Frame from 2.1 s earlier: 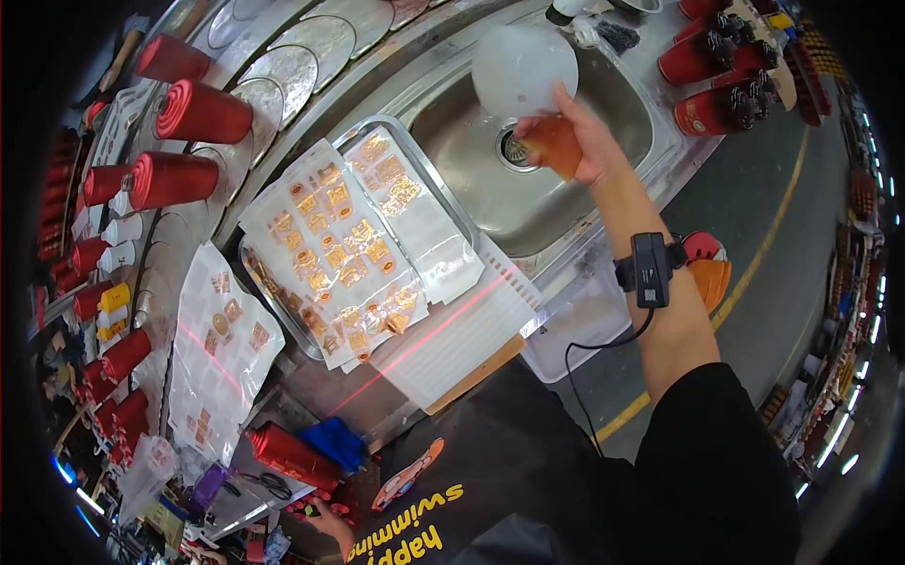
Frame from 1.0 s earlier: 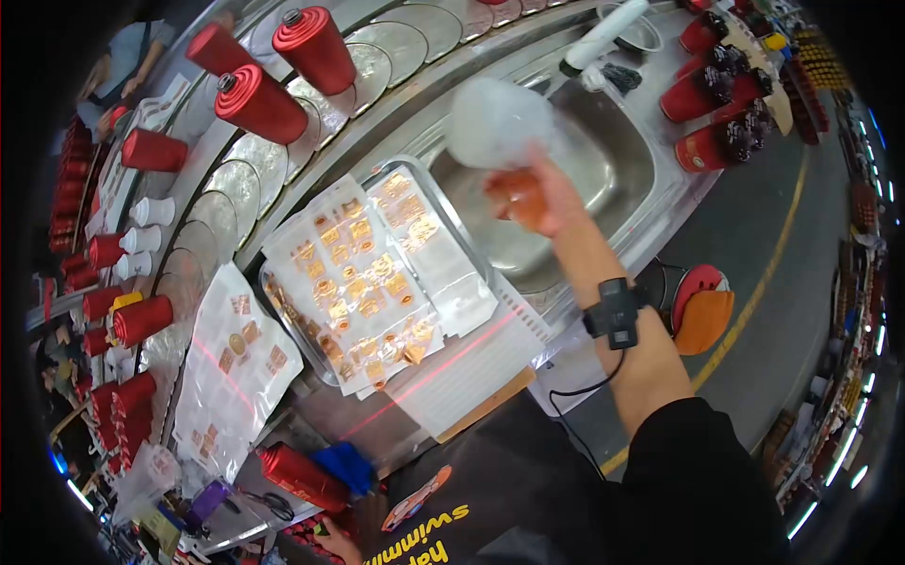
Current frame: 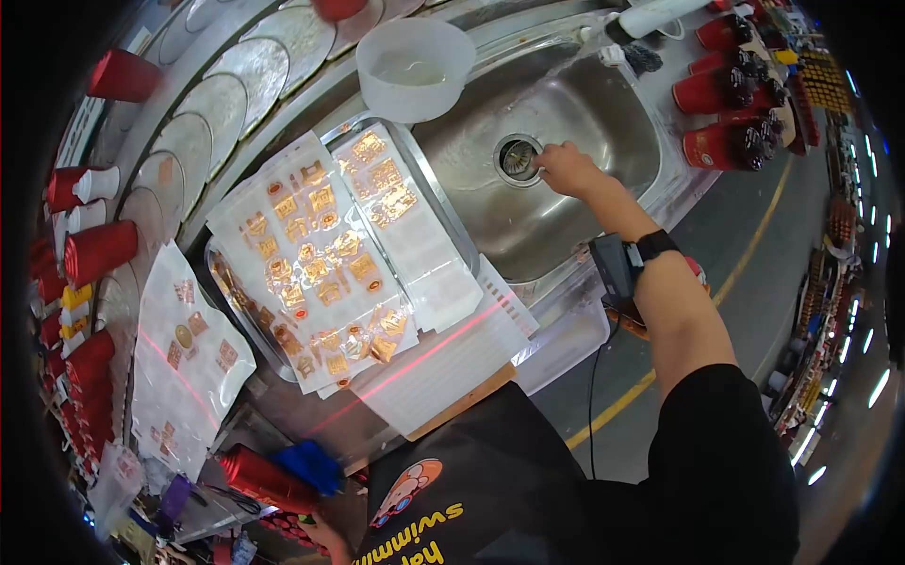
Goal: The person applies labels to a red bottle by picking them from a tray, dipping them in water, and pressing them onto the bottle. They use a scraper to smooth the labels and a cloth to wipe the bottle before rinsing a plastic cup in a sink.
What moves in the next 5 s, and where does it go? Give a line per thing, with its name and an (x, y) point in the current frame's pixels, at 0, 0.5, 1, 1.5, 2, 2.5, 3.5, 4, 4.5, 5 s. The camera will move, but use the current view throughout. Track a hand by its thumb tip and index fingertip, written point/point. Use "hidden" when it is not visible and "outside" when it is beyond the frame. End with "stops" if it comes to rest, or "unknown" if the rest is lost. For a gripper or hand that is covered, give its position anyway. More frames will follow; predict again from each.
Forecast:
green cucumber piece: (305, 520) (320, 528) (327, 525) (333, 525) (337, 525) stops
left hand: (309, 507)/(302, 507) (323, 519)/(316, 519) (329, 515)/(324, 515) (336, 517)/(328, 516) (336, 514)/(333, 516) stops
right hand: (544, 170)/(532, 161) (526, 171)/(521, 169) (522, 162)/(517, 154) (519, 156)/(518, 151) (524, 156)/(526, 150) (522, 156)/(521, 149) (526, 152)/(532, 148) (528, 156)/(531, 152) (520, 160)/(521, 149) (518, 180)/(518, 173)

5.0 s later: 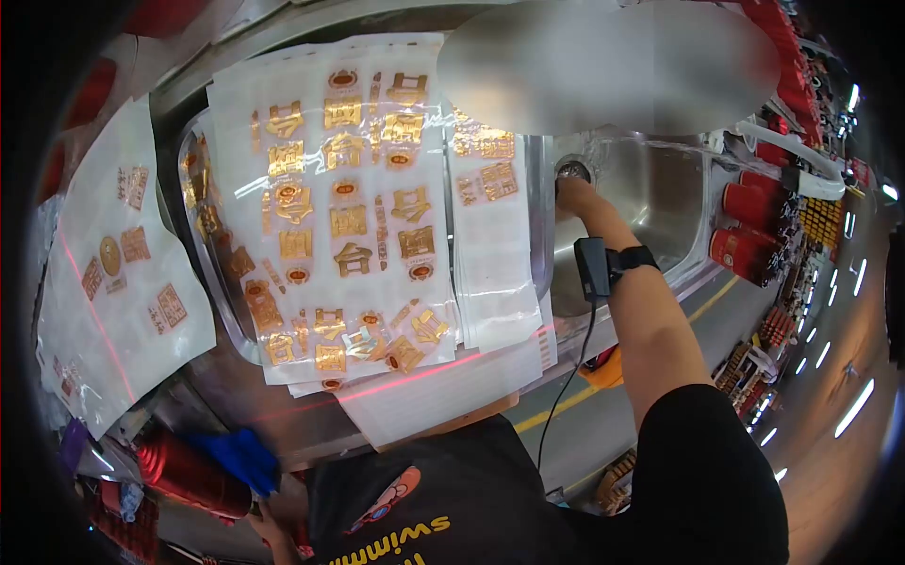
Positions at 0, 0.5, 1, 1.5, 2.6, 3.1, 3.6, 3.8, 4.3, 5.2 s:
green cucumber piece: (256, 508) (205, 528) (136, 546) outside outside (182, 508) (182, 483) stops
left hand: (258, 499)/(251, 496) (202, 517)/(197, 515) (137, 532)/(123, 526) outside outside (190, 508)/(177, 505) (192, 487)/(180, 477) stops
right hand: (555, 196)/(555, 189) (579, 196)/(574, 180) (629, 183)/(634, 174) (610, 404)/(619, 393) (366, 462)/(359, 466) (368, 445)/(355, 444) (363, 445)/(356, 444) (365, 450)/(356, 449) (370, 455)/(361, 458) (365, 454)/(358, 456)

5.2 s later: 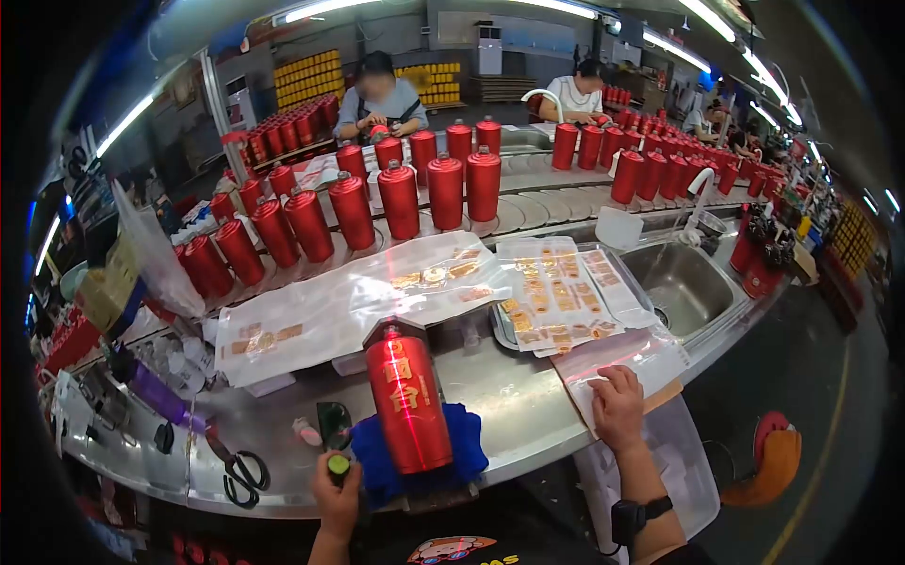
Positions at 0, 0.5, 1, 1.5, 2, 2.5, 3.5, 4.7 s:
green cucumber piece: (338, 466) (344, 469) (347, 467) (350, 468) (343, 470) (361, 456) hidden hidden
left hand: (356, 465)/(343, 459) (362, 469)/(350, 463) (365, 467)/(351, 460) (365, 468)/(352, 460) (363, 471)/(350, 459) (387, 467)/(371, 437) outside (325, 468)/(320, 453)
right hand: (598, 396)/(595, 386) (597, 395)/(593, 387) (597, 396)/(594, 386) (596, 395)/(593, 387) (596, 393)/(594, 385) (598, 392)/(594, 384) (596, 390)/(591, 383) (479, 268)/(490, 257)

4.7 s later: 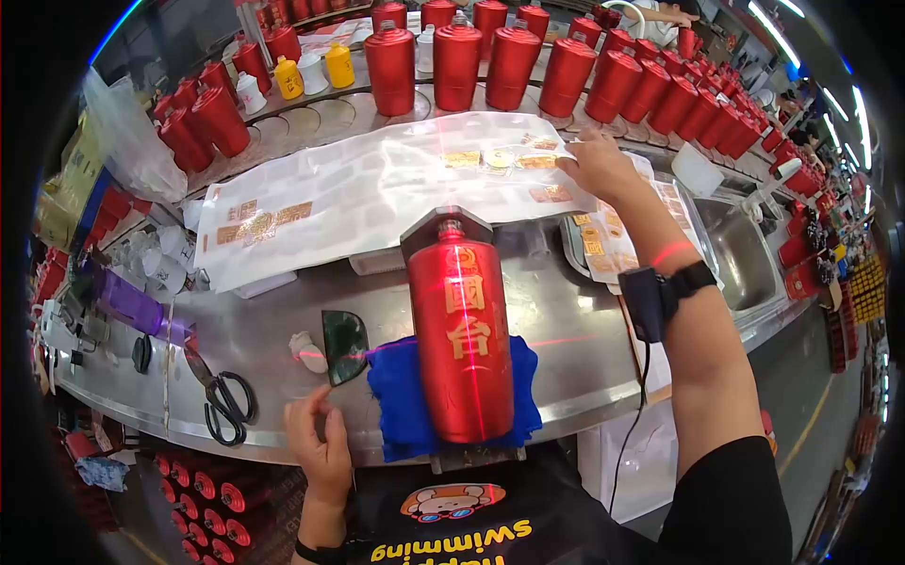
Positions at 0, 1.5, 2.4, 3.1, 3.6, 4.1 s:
gold label strip with round medallion: (499, 158) (521, 156) (520, 146) (490, 95) (499, 153) (458, 336)
left hand: (332, 412)/(327, 391) (347, 415)/(346, 402) (349, 417)/(347, 404) (349, 418)/(351, 407) (343, 413)/(345, 394) (427, 376)/(431, 295)
right hand: (561, 166)/(573, 156) (568, 145)/(575, 136) (556, 107)/(557, 104) (499, 84)/(516, 86) (517, 126)/(529, 120) (561, 367)/(603, 338)

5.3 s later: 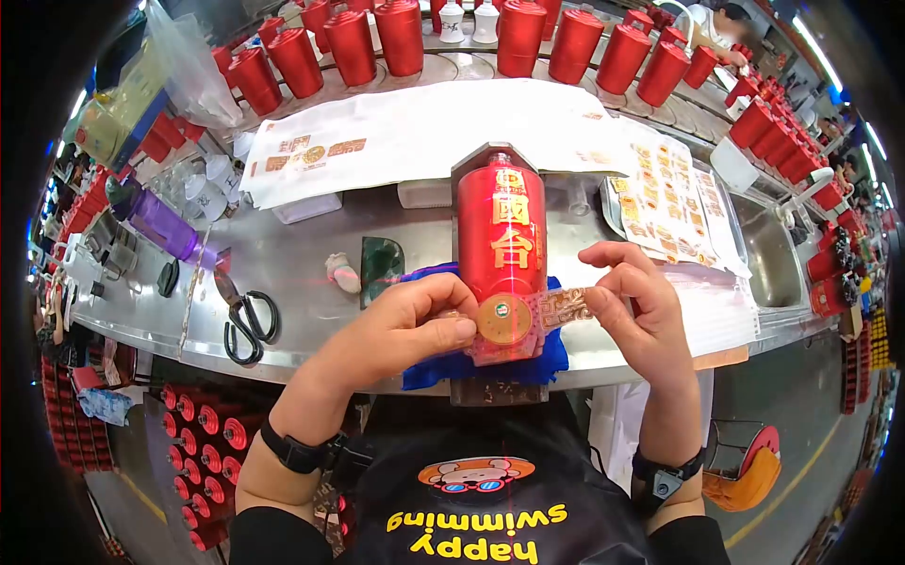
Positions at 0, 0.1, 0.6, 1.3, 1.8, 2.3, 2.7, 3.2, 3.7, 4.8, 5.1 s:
gold label strip with round medallion: (503, 316) (503, 314) (512, 304) (527, 300) (529, 300) (527, 302) (521, 302) (518, 303) (516, 304) stops
left hand: (471, 321)/(470, 325) (472, 314)/(470, 322) (481, 295)/(470, 305) (514, 354)/(505, 315) (515, 328)/(520, 324) (537, 354)/(521, 335) (494, 329)/(472, 301) (468, 317)/(459, 299) (473, 316)/(461, 302) (471, 293)/(461, 292) (471, 293)/(462, 293)
right hand: (587, 298)/(599, 305) (585, 297)/(594, 305) (582, 296)/(588, 307) (615, 287)/(607, 311) (610, 279)/(601, 305) (613, 283)/(602, 306) (599, 291)/(601, 309) (590, 295)/(595, 312) (590, 296)/(596, 311) (584, 299)/(587, 314) (580, 300)/(584, 314)

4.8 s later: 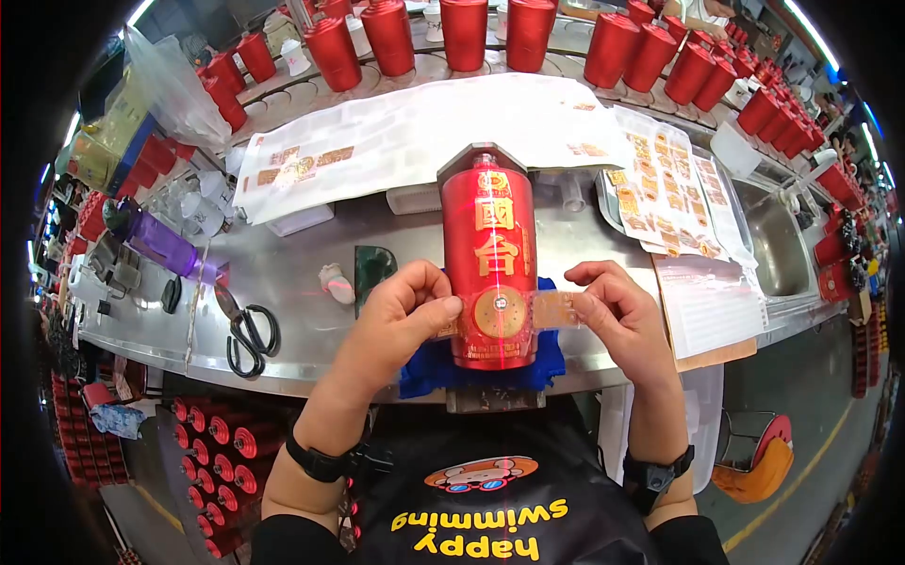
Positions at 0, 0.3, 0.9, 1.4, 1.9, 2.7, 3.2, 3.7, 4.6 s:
left hand: (456, 302)/(447, 302) (456, 303)/(447, 303) (451, 294)/(443, 287) (501, 315)/(445, 236) (495, 312)/(446, 237) (486, 312)/(447, 237) (462, 328)/(444, 250) (478, 343)/(444, 252) (496, 316)/(449, 246)
right hand: (576, 302)/(581, 317) (572, 303)/(578, 317) (574, 304)/(579, 317) (573, 302)/(580, 314) (568, 303)/(573, 313) (568, 364)/(535, 344) (546, 361)/(521, 341) (547, 367)/(522, 346) (557, 344)/(555, 290)

